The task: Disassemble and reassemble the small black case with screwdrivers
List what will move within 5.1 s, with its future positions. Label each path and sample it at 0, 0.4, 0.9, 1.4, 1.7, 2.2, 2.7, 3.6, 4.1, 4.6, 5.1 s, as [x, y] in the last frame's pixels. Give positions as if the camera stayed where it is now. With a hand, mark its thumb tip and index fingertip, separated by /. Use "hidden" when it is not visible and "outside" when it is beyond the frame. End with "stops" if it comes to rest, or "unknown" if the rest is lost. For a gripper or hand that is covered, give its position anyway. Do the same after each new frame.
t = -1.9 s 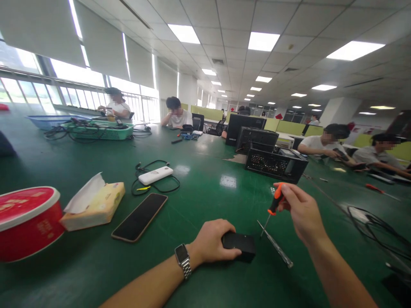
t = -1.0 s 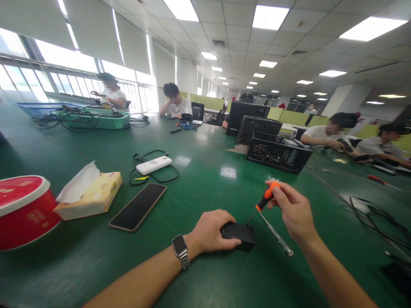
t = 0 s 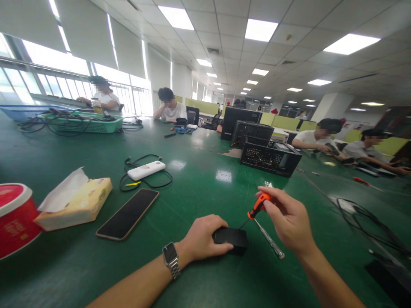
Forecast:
orange and black screwdriver: [254, 210] [255, 213] [257, 217] [257, 220] [256, 214] [248, 221] [249, 231] [245, 224] [244, 225] [247, 227] [257, 232]
right hand: [265, 202]/[258, 192] [259, 204]/[259, 195] [258, 206]/[260, 197] [258, 207]/[260, 199] [263, 202]/[263, 200] [255, 207]/[255, 207] [254, 218]/[253, 208] [257, 217]/[251, 205] [257, 220]/[250, 204] [257, 220]/[251, 209] [272, 224]/[270, 205]

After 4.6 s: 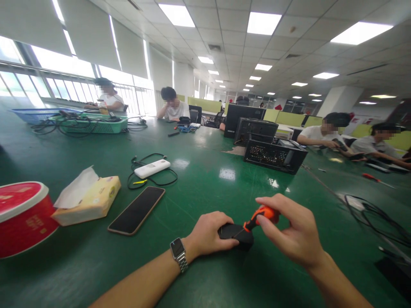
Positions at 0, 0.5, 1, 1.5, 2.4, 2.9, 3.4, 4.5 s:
small black case: [236, 235] [236, 240] [239, 244] [238, 245] [228, 229] [221, 220] [224, 221] [227, 223]
orange and black screwdriver: [252, 222] [262, 227] [267, 230] [268, 233] [250, 230] stops
clear-handled tester screwdriver: [275, 236] [275, 236] [275, 236] [275, 236] [274, 232] [256, 234] [252, 237] [238, 254]
left hand: [237, 245]/[234, 228] [238, 249]/[234, 232] [240, 254]/[236, 235] [240, 254]/[236, 236] [229, 233]/[225, 221] [223, 217]/[217, 213] [226, 222]/[219, 216] [227, 231]/[226, 215]
right hand: [263, 216]/[256, 205] [277, 220]/[276, 201] [283, 222]/[283, 207] [280, 229]/[287, 212] [274, 234]/[280, 237] [260, 236]/[260, 240] [252, 239]/[251, 241] [235, 269]/[226, 248]

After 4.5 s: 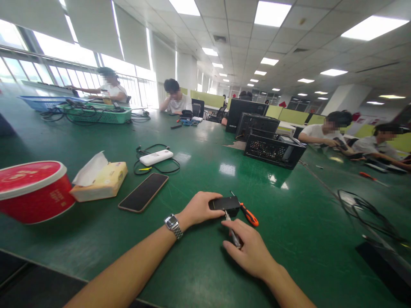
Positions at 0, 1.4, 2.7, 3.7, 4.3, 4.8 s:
clear-handled tester screwdriver: [232, 232] [246, 228] [224, 228] [240, 231] [234, 234] [241, 234]
right hand: [229, 244]/[222, 226] [249, 233]/[238, 219] [219, 247]/[216, 237] [242, 245]/[228, 219] [230, 245]/[224, 237] [245, 260]/[235, 259]

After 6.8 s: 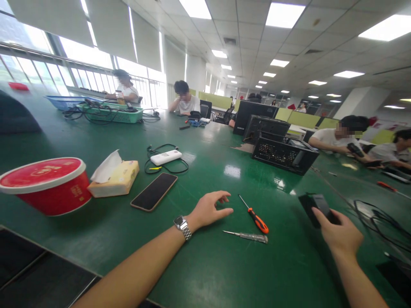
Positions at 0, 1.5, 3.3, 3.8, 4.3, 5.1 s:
small black case: [319, 211] [346, 233] [350, 231] stops
small black case: [397, 280] [397, 280] [302, 244] [245, 224] stops
orange and black screwdriver: [255, 216] [255, 216] [255, 216] [255, 216] [257, 216] [287, 215]
left hand: [232, 212]/[231, 198] [233, 224]/[232, 216] [239, 242]/[238, 238] [240, 256]/[233, 248] [238, 244]/[236, 236] [241, 224]/[242, 199]
right hand: [316, 208]/[327, 210] [342, 222]/[347, 223] [293, 244]/[288, 223] [246, 233]/[244, 215] [263, 228]/[267, 234] [305, 207]/[300, 208]

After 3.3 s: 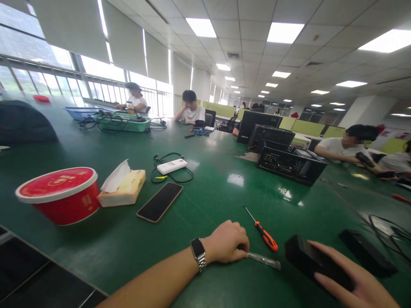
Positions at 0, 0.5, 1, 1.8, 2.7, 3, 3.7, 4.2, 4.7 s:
small black case: [318, 266] [254, 240] [256, 240] [255, 240] [255, 241] [253, 241] [250, 235] stops
orange and black screwdriver: [262, 230] [262, 230] [267, 233] [300, 233] [303, 232] [305, 233] [293, 212] [298, 215] [297, 214]
left hand: [248, 260]/[246, 255] [249, 276]/[242, 266] [247, 262]/[244, 252] [250, 240]/[250, 212] [255, 245]/[251, 229] [251, 246]/[250, 229] [248, 243]/[246, 226] stops
right hand: [308, 265]/[300, 241] [256, 250]/[253, 229] [273, 245]/[278, 252] [318, 224]/[312, 224] [327, 225]/[322, 223] [328, 228]/[324, 222] [298, 208]/[290, 201] [298, 210]/[291, 202] [296, 211]/[291, 198]

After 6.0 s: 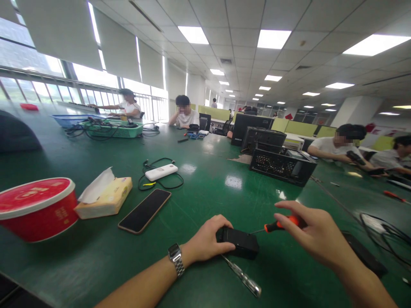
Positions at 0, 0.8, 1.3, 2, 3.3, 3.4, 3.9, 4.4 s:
orange and black screwdriver: [274, 226] [268, 218] [268, 220] [266, 215] [268, 218] [268, 218] [266, 217] [269, 221]

